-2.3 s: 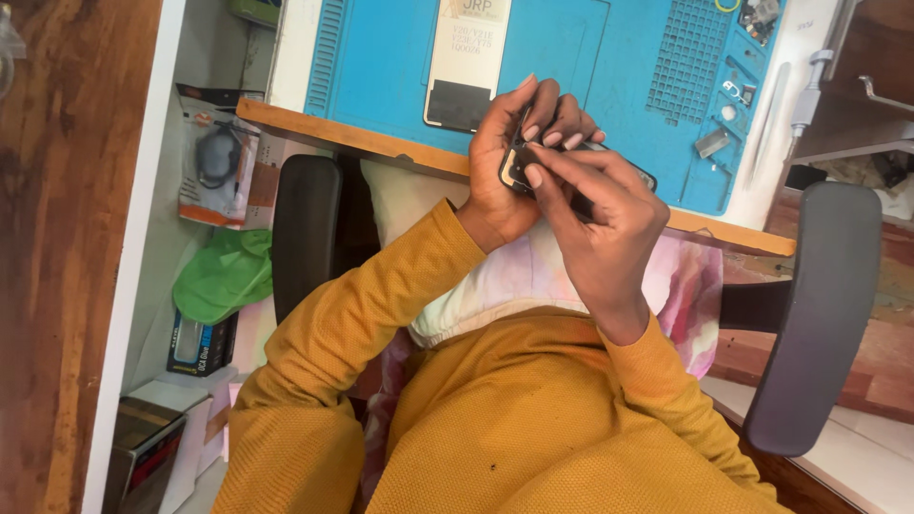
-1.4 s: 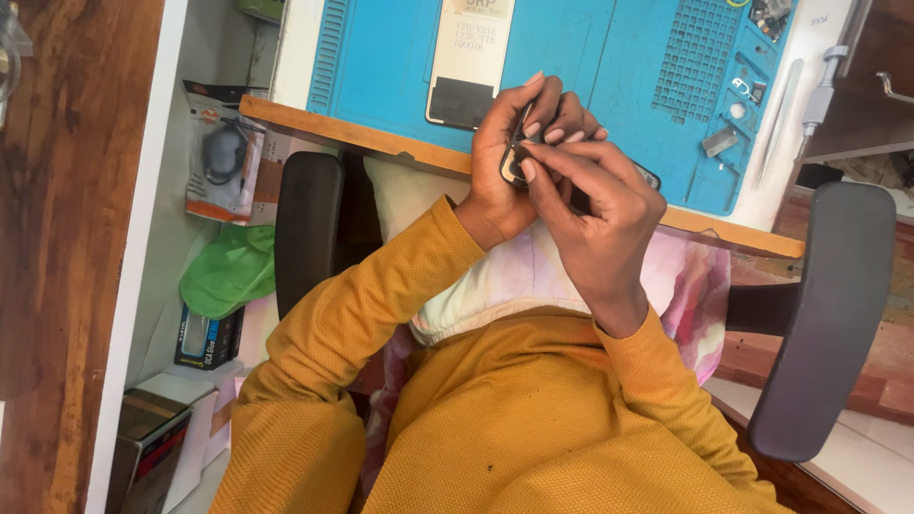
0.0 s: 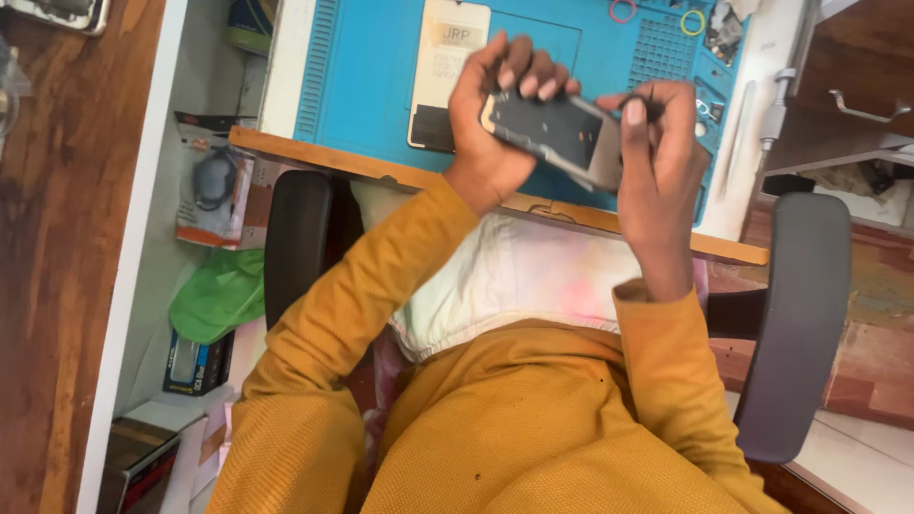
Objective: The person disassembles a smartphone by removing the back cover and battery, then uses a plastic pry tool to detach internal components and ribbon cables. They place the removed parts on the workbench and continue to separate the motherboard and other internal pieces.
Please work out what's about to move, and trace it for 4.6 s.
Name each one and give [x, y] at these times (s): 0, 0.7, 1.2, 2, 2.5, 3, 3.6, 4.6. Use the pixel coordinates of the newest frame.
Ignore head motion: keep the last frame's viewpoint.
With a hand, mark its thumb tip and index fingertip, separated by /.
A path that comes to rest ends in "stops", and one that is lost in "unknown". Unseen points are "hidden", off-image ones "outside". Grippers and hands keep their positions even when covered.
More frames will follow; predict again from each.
opened smartphone body with orange ribbon cables: [557, 136] [527, 94] [577, 89] [564, 155] [616, 189] [584, 227] [592, 236] [582, 242]
left hand: [502, 31]/[503, 83] outside/[474, 25] outside/[508, 43] [506, 77]/[553, 39] [587, 206]/[615, 89] [573, 192]/[605, 126] [547, 190]/[588, 175] [584, 205]/[597, 195]
right hand: [635, 100]/[634, 110] [653, 73]/[646, 74] [700, 62]/[691, 58] [661, 133]/[657, 125] [604, 196]/[573, 184] [540, 243]/[511, 246] [535, 248]/[505, 259] [520, 259]/[516, 262]

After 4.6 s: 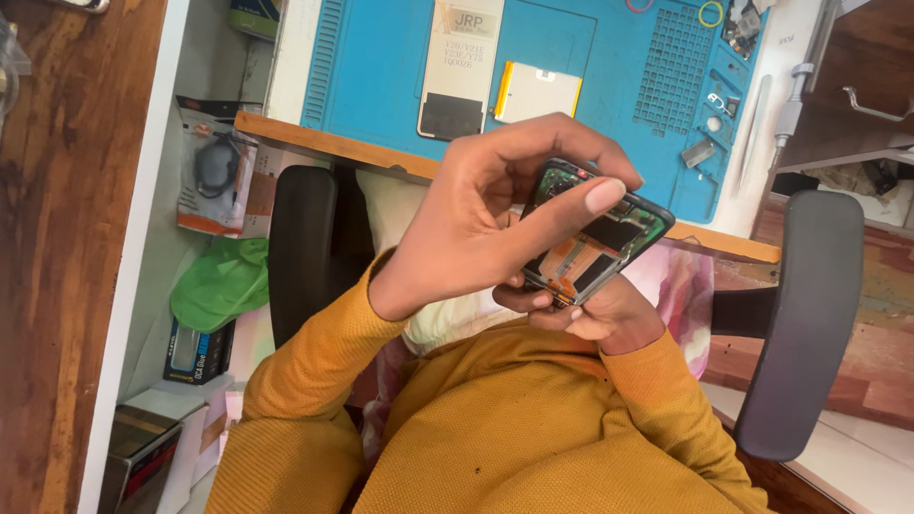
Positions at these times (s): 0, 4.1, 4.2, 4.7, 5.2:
opened smartphone body with orange ribbon cables: [593, 237] [410, 113] [409, 113] [404, 109] [400, 107]
hollow grey phone midframe: hidden hidden outside [607, 13] [606, 47]
dark grey phone back cover: hidden hidden hidden [614, 9] [612, 45]
left hand: [601, 199]/[613, 189] [381, 13]/outside [381, 18]/[392, 4] [373, 23]/[384, 9] [366, 19]/[378, 5]

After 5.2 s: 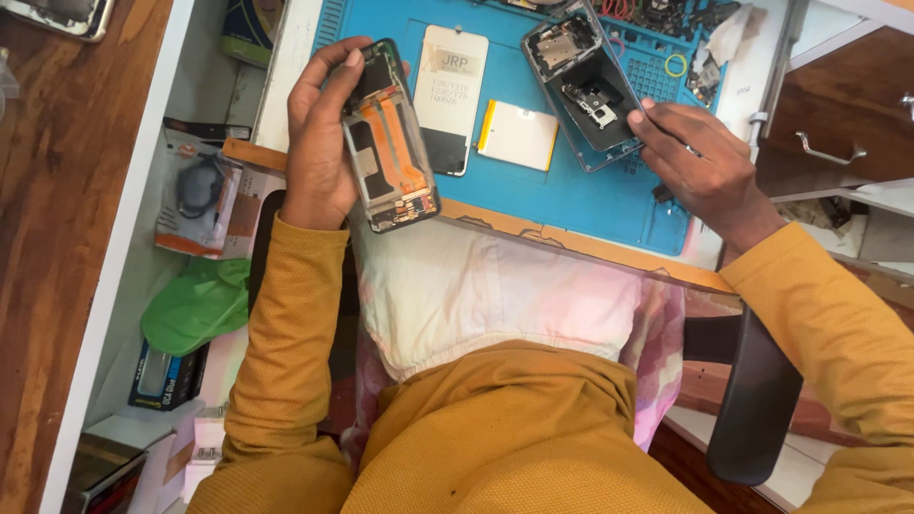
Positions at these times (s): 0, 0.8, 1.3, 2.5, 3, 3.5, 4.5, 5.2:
opened smartphone body with orange ribbon cables: [387, 137] [400, 145] [405, 147] [423, 160] [423, 160] [422, 159] [505, 222] [517, 223]
silver motherboard cover plate with black flap: [561, 46] [559, 48] [559, 48] [560, 49] [560, 48] [622, 36] [572, 169] [569, 169]
hollow grey phone midframe: [583, 89] [559, 105] [532, 153] stops
dark grey phone back cover: [588, 89] [568, 103] stops
left hand: [357, 54]/[369, 41] [379, 64]/[385, 53] [388, 67]/[392, 57] [414, 84]/[422, 74] [412, 85]/[422, 76] [409, 88]/[419, 76] [534, 195]/[532, 157] [539, 221]/[542, 149]
right hand: [645, 140]/[636, 113] [633, 162]/[634, 132] [626, 162]/[627, 136] [547, 92]/[569, 32] [591, 69]/[598, 56] outside [651, 166]/[606, 164] [602, 183]/[596, 169]

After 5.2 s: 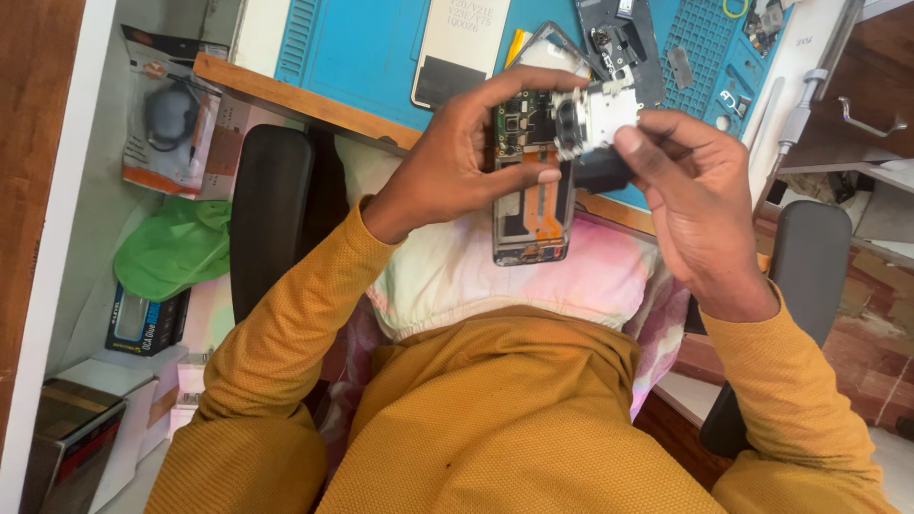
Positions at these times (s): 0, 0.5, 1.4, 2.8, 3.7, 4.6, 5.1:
opened smartphone body with orange ribbon cables: [533, 180] [538, 195] [551, 198] [552, 207] [548, 204] [547, 205] [493, 162]
silver motherboard cover plate with black flap: [596, 121] [560, 139] [556, 148] [558, 156] [555, 158] [551, 153] [490, 104]
left hand: [557, 179]/[569, 95] [539, 178]/[579, 88] [549, 197]/[580, 97] [541, 197]/[582, 111] [541, 200]/[584, 114] [541, 196]/[581, 108] [477, 154]/[503, 56]
right hand: [631, 140]/[625, 123] [580, 170]/[601, 98] [576, 174]/[595, 110] [556, 252]/[577, 178] [570, 200]/[575, 189] [556, 211]/[573, 184] [682, 114]/[694, 100]

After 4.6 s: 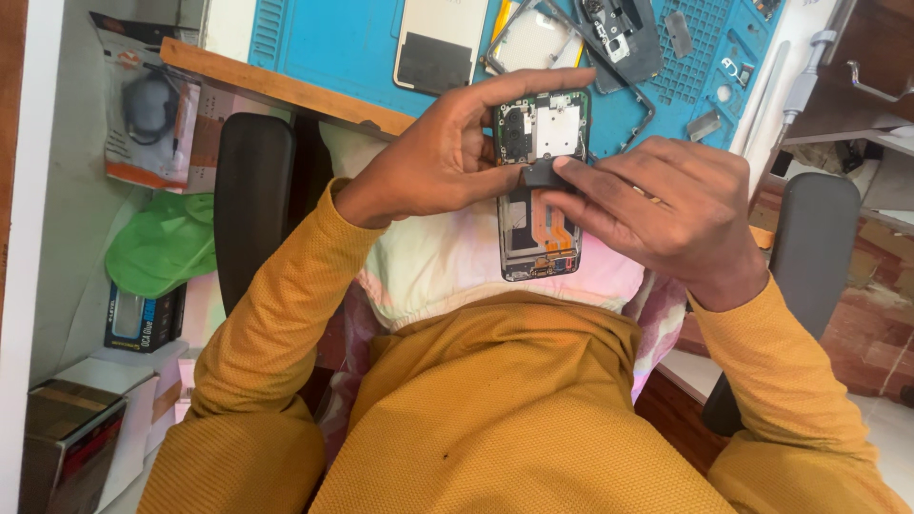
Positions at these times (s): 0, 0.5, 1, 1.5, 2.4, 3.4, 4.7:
opened smartphone body with orange ribbon cables: [541, 187] [484, 145] [457, 112] [502, 169] [509, 182] [524, 207] [525, 194]
silver motherboard cover plate with black flap: [544, 133] [477, 82] [439, 51] [494, 105] [508, 122] [559, 118] [536, 128]
left hand: [534, 179]/[574, 84] [467, 136]/[489, 29] [444, 108]/outside [482, 151]/[521, 46] [497, 162]/[538, 66] [529, 208]/[565, 101] [525, 187]/[557, 91]
right hand: [551, 193]/[568, 165] [681, 86]/[694, 70] [634, 111]/[650, 98] [540, 189]/[558, 114] [541, 183]/[538, 149] [609, 121]/[610, 106] [581, 149]/[598, 137]

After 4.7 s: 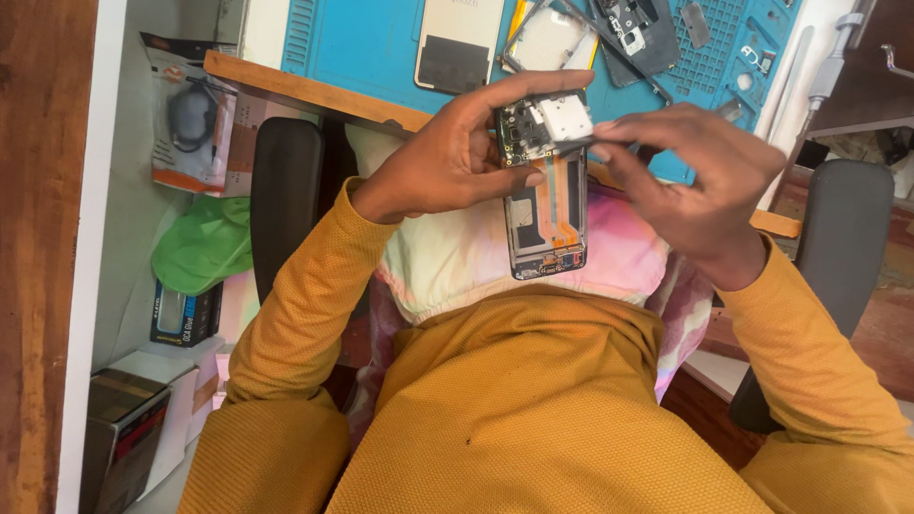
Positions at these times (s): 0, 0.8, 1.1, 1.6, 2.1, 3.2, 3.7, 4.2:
silver motherboard cover plate with black flap: [553, 123] [560, 112] [546, 130] [551, 134] [550, 134] [548, 127] [571, 125] [574, 111]
left hand: [543, 180]/[572, 86] [547, 195]/[568, 79] [543, 198]/[564, 82] [537, 199]/[571, 94] [530, 196]/[571, 93] [541, 155]/[581, 73] [542, 205]/[571, 75] [541, 205]/[569, 87]
right hand: [598, 142]/[614, 129] [612, 131]/[628, 114] [578, 174]/[581, 154] [598, 173]/[587, 160] [598, 170]/[583, 157] [606, 177]/[578, 157] [616, 142]/[620, 127] [645, 115]/[646, 96]

